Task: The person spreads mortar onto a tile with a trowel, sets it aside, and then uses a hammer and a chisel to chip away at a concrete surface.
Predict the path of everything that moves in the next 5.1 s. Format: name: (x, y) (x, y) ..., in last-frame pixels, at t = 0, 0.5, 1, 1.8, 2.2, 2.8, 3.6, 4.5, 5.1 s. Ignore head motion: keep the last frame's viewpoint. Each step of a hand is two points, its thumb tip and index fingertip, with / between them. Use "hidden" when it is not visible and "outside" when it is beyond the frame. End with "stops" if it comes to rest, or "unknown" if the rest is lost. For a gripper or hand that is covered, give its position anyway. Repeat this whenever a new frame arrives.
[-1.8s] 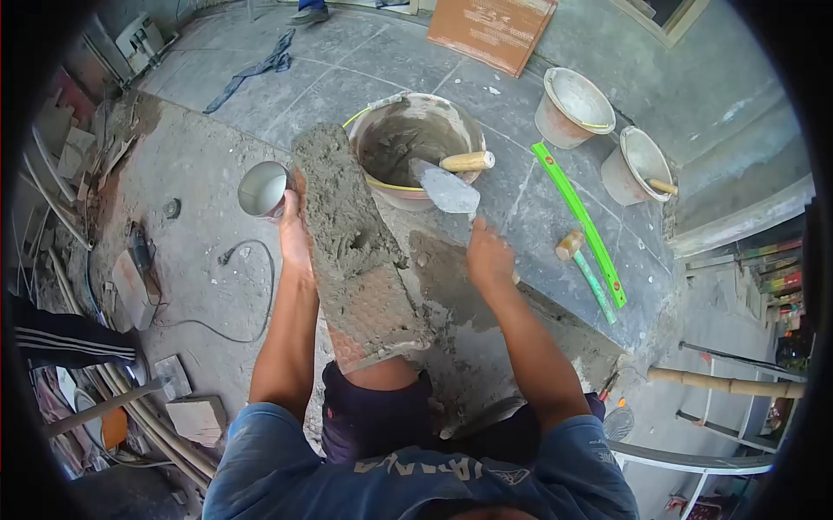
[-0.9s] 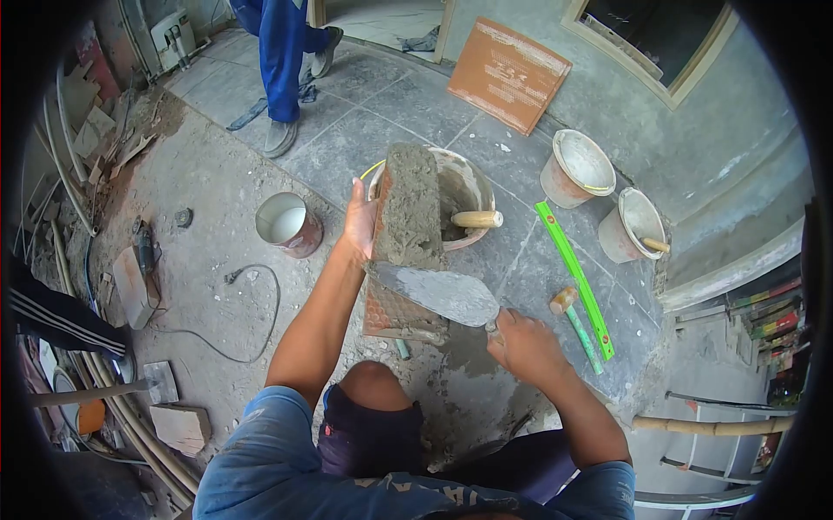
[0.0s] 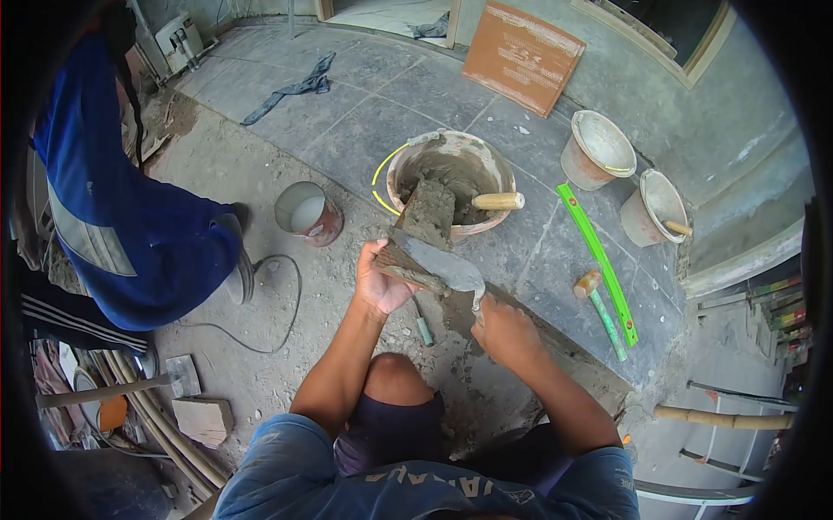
long rectangular tile: (423, 231) (428, 235) (420, 209) (402, 243) (396, 235) (419, 211) (416, 215) (420, 158) (385, 129)
large pointed trowel with wooden handle: (458, 274) (459, 277) (454, 231) (461, 195) (468, 207) (492, 236) (491, 198) (497, 287) (482, 268)
left hand: (379, 238)/(421, 230) (393, 253)/(423, 250) (385, 244)/(409, 222) (365, 278)/(390, 253) (348, 271)/(383, 239) (385, 267)/(404, 225) (379, 271)/(404, 235) (399, 185)/(418, 169) (410, 155)/(404, 140)
right hand: (477, 326)/(491, 309) (479, 328)/(492, 313) (471, 282)/(478, 269) (466, 238)/(474, 242) (464, 225)/(462, 236) (512, 285)/(517, 263) (482, 234)/(493, 222) (474, 346)/(480, 337) (477, 324)/(495, 315)

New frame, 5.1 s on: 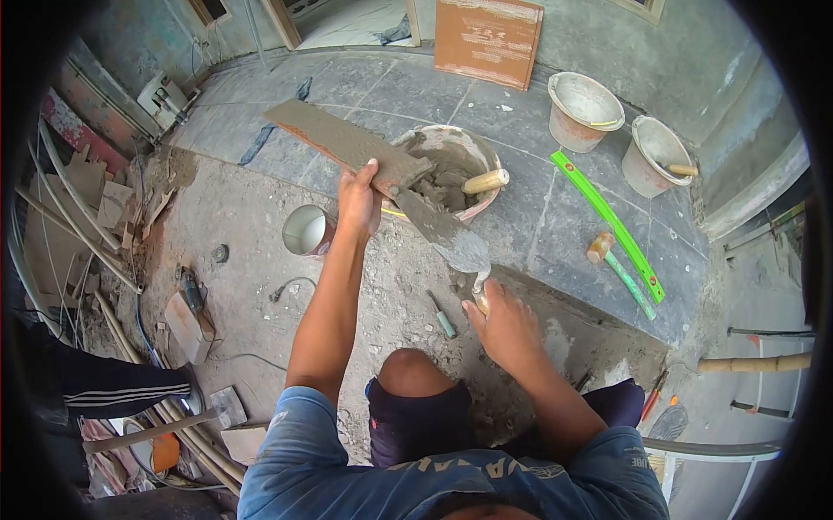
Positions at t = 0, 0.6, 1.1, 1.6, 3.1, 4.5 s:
long rectangular tile: (349, 143) (361, 152) (378, 163) (380, 175) (381, 250) (364, 247)
large pointed trowel with wooden handle: (466, 251) (470, 203) (461, 218) (487, 252) (454, 166) (409, 245)
left hand: (376, 160)/(371, 148) (359, 182)/(363, 166) (355, 190)/(375, 183) (354, 205)/(378, 195) (334, 327)/(365, 293) (348, 309)/(363, 280)
right hand: (471, 305)/(489, 294) (465, 252)/(480, 247) (463, 241)/(455, 251) (475, 311)/(487, 306) (486, 190)/(458, 198) (434, 281)/(444, 265)

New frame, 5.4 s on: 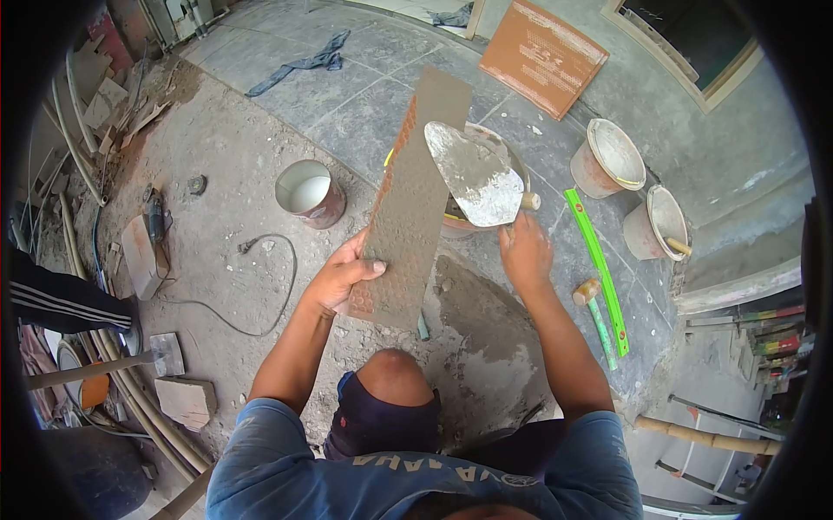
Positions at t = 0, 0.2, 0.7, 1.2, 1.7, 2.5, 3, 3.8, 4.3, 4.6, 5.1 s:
long rectangular tile: (411, 198) (408, 189) (383, 176) (383, 187) (373, 191) (411, 184) (428, 186) (424, 179) (423, 188) stops
large pointed trowel with wooden handle: (487, 191) (460, 227) (502, 266) (499, 184) (496, 145) (504, 154) (503, 184) (503, 184) (492, 179) (506, 150) (596, 395)
left hand: (383, 270)/(397, 226) (379, 247)/(392, 216) (358, 227)/(365, 197) (355, 230)/(360, 204) (346, 240)/(351, 208) (385, 217)/(387, 196) (401, 215)/(402, 206) (389, 197)/(391, 200) (342, 248)/(358, 243) (341, 292)/(350, 286) (417, 334)/(421, 330)
right hand: (503, 229)/(514, 214) (489, 258)/(495, 244) (502, 314)/(511, 301) (551, 209)/(543, 201) (543, 158)/(554, 151) (533, 155)/(542, 153) (593, 278)/(601, 267) (593, 346)/(602, 338) (508, 177)/(525, 170) (542, 159)/(554, 153) (586, 416)/(594, 407)

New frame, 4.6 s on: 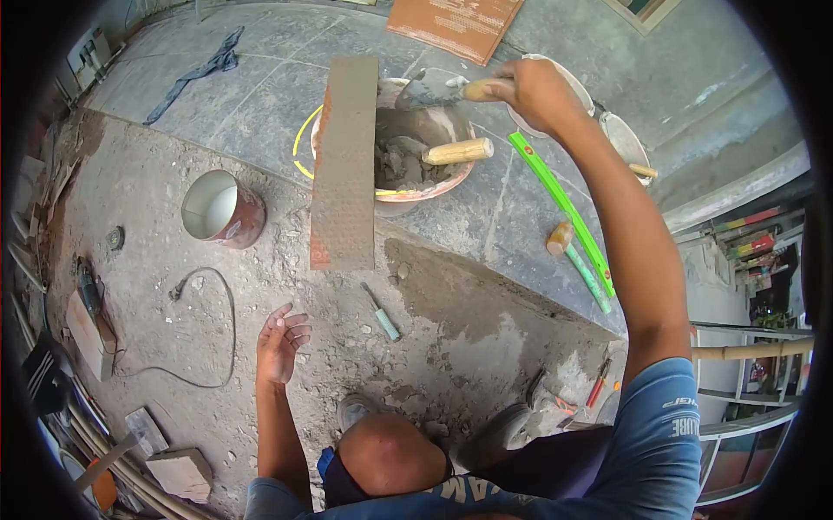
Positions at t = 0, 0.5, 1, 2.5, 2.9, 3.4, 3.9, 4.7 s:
large pointed trowel with wooden handle: (440, 90) (605, 348) (597, 338) (593, 337) (591, 330) (514, 197) (535, 250) (551, 350)
left hand: (280, 320)/(291, 307) (385, 342)/(389, 333) (377, 395)/(373, 382) (367, 394)/(364, 386) (367, 394)/(363, 385) (386, 386)/(384, 376) (392, 379)/(394, 371) (392, 389)/(393, 380)
right hand: (490, 89)/(503, 82) (601, 375)/(608, 362) (593, 359)/(604, 353) (592, 357)/(602, 354) (585, 348)/(596, 344) (538, 246)/(515, 248) (553, 303)/(545, 294) (559, 378)/(563, 359)

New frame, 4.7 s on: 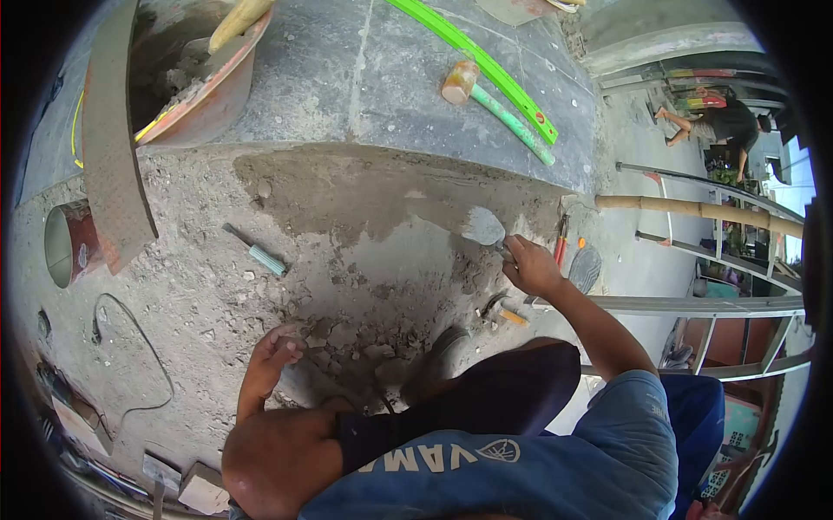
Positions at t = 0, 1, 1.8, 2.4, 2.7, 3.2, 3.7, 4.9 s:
large pointed trowel with wooden handle: (484, 229) (491, 219) (450, 189) (189, 54) (203, 80) stops
claw hammer with orange wooden handle: (508, 313) (508, 313) (508, 313) (508, 313) (508, 313) (503, 312) (533, 297) (449, 279)
chisel with pale green grip: (259, 253) (259, 253) (259, 253) (259, 253) (259, 253) (259, 253) (259, 253) (289, 270)
left hand: (293, 343)/(295, 327) (316, 378)/(312, 369) (317, 369)/(311, 361) (314, 365)/(310, 360) (316, 373)/(310, 360) (275, 330)/(285, 301) (331, 279)/(352, 251) (296, 276)/(307, 255)
right hand: (503, 264)/(503, 238) (507, 243)/(501, 249) (491, 234)/(471, 231) (242, 65)/(246, 59) (406, 132)/(405, 93) (513, 324)/(514, 309) (528, 302)/(533, 304) (450, 266)/(455, 268)

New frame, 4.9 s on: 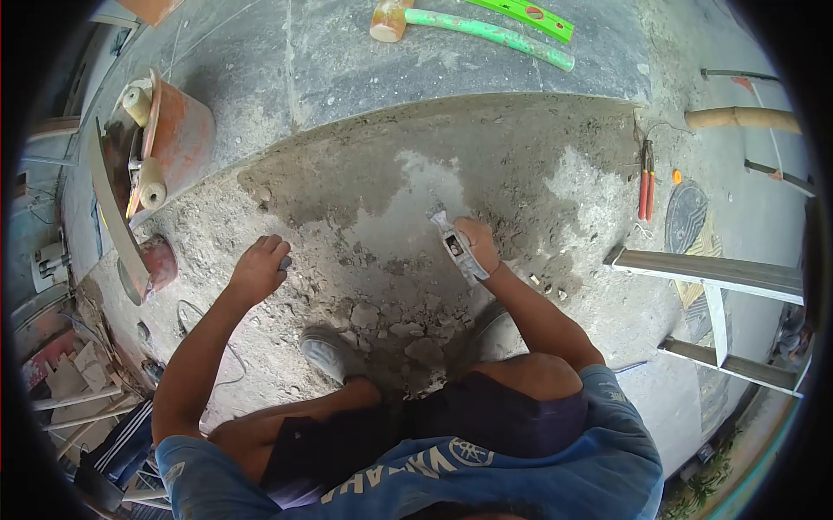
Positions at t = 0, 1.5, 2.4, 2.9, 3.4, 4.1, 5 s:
claw hammer with orange wooden handle: (459, 247) (402, 151) hidden hidden hidden (377, 261) (377, 261)
chisel with pale green grip: (284, 263) hidden hidden hidden (174, 327) (244, 136) (282, 152)
left hand: (280, 269)/(285, 250) (351, 185)/(339, 170) unknown
right hand: (449, 233)/(458, 235) (373, 199)/(375, 170) unknown

